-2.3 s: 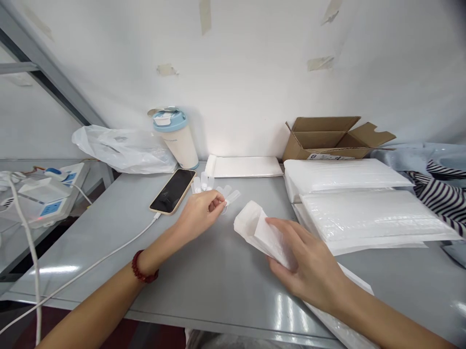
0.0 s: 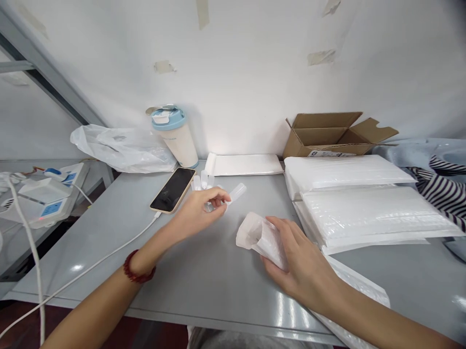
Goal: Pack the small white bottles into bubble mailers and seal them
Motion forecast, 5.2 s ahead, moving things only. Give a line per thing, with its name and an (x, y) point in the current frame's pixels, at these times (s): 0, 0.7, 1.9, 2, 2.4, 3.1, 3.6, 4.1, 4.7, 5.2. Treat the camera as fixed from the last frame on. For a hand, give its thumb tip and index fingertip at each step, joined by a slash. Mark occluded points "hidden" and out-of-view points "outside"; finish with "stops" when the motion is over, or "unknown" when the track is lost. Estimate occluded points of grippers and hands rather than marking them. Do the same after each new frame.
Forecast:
white bubble mailer: (306, 273) (308, 274) (309, 274) (310, 274) (309, 275) (313, 279) (313, 280) (311, 277) stops
small white bottle: (236, 194) (237, 217) (240, 211) (247, 223) (248, 236) hidden hidden hidden hidden hidden
small white bottle: (215, 193) (215, 193) (215, 193) (215, 193) (215, 193) (215, 193) (215, 193) (215, 193) (230, 202) (242, 252)
left hand: (225, 205)/(229, 204) (240, 235)/(234, 244) (233, 205)/(234, 217) (243, 219)/(240, 231) (243, 234)/(234, 250) (253, 254)/(235, 262) (257, 267)/(244, 283) (203, 211)/(198, 224) (215, 213)/(213, 223) (227, 251)/(223, 258)
right hand: (271, 253)/(265, 221) (269, 255)/(260, 224) (271, 252)/(264, 223) (270, 252)/(264, 223) (268, 258)/(260, 227) (267, 259)/(261, 227) (266, 268)/(258, 231) (267, 263)/(257, 229) (267, 273)/(258, 228) (278, 280)/(256, 232)

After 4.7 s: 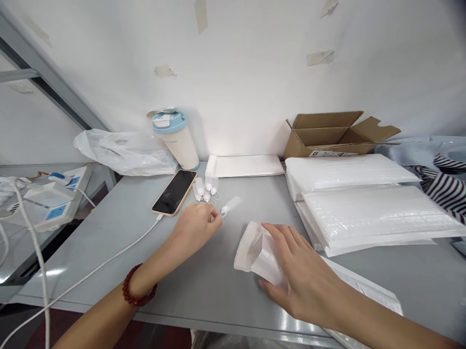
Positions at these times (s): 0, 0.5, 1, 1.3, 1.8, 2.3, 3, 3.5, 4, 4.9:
white bubble mailer: (313, 281) (310, 282) (316, 286) (318, 286) (319, 289) (303, 270) (285, 265) (290, 266) (290, 266) (326, 275)
small white bottle: (231, 205) (243, 255) hidden hidden hidden hidden hidden hidden hidden hidden
left hand: (216, 215)/(214, 225) (229, 253)/(225, 261) (252, 273)/(243, 285) (256, 262)/(245, 277) (254, 262)/(244, 274) (256, 250)/(247, 239) (231, 234)/(223, 238) (241, 238)/(251, 233) (237, 249)/(252, 226) (247, 231)/(243, 240)
right hand: (269, 276)/(259, 230) (281, 282)/(258, 234) (281, 292)/(253, 239) (279, 291)/(253, 238) (283, 294)/(253, 239) (270, 270)/(261, 224) (268, 277)/(250, 258) (262, 278)/(245, 249) (269, 301)/(237, 264) (328, 269)/(293, 247)

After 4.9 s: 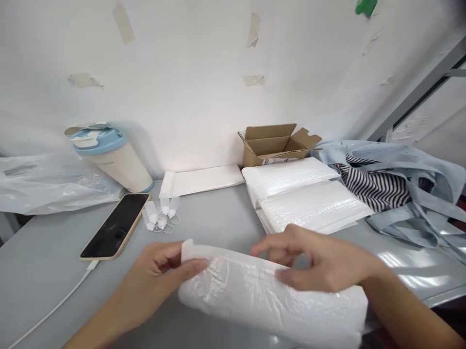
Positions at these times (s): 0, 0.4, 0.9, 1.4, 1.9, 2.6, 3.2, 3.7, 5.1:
white bubble mailer: (271, 296) (262, 300) (351, 208) (316, 210) (304, 213) (306, 216) stops
white bubble mailer: (202, 179) (202, 179) (202, 179) (202, 179) (202, 179) (209, 178) (154, 182) (194, 261) (252, 284)
left hand: (204, 257)/(203, 268) (208, 252)/(202, 268) (264, 218)/(254, 244) (284, 212)/(277, 224) (266, 201)/(267, 224) (187, 189)/(194, 184) (154, 194)/(163, 195) (148, 239)/(151, 248) (137, 231)/(160, 212)
right hand: (280, 280)/(248, 265) (278, 326)/(266, 298) (384, 141)/(317, 157) (333, 170)/(337, 182) (307, 184)/(319, 188) (228, 314)/(244, 335) (233, 272)/(216, 256) (240, 287)/(217, 265) (240, 287)/(222, 249)

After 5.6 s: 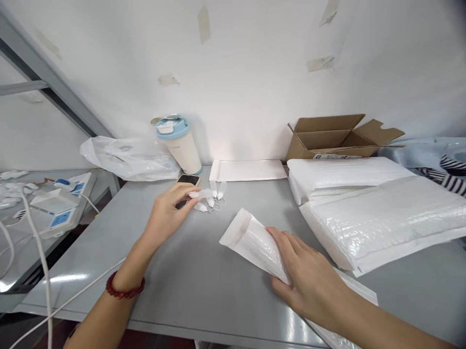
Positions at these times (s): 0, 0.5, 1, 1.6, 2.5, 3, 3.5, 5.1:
white bubble mailer: (297, 273) (299, 273) (297, 273) (297, 272) (305, 280) (297, 271) (299, 273) (388, 236)
small white bottle: (199, 201) (199, 201) (204, 211) (211, 222) hidden hidden hidden hidden
left hand: (198, 197)/(201, 193) (240, 233)/(245, 236) (210, 213)/(219, 208) (208, 215)/(208, 203) (239, 235)/(249, 237) (223, 209)/(232, 215) (240, 225)/(247, 261) (258, 200)/(251, 212)

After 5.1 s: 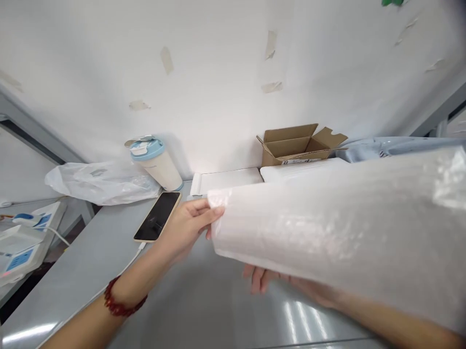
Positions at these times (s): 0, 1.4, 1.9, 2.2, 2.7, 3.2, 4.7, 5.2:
white bubble mailer: (335, 228) (324, 168) stops
white bubble mailer: (227, 180) (210, 176) (224, 276) (216, 267) (232, 275) (257, 276) (271, 270) (273, 273)
small white bottle: (182, 232) (182, 232) hidden hidden hidden hidden (212, 229) hidden
left hand: (228, 211)/(224, 223) (198, 177)/(207, 179) (213, 257)/(210, 256) (165, 275)/(202, 227) (189, 255)/(175, 272) (212, 258)/(202, 277) (219, 232)/(218, 227) (207, 215)/(210, 214)

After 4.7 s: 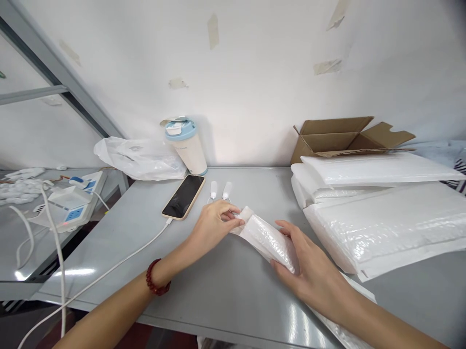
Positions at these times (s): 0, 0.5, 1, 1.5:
small white bottle: (227, 190) (229, 189) (228, 200) hidden
left hand: (244, 221)/(242, 216) (232, 202)/(234, 202) (221, 201)/(214, 202) (249, 235)/(251, 250)

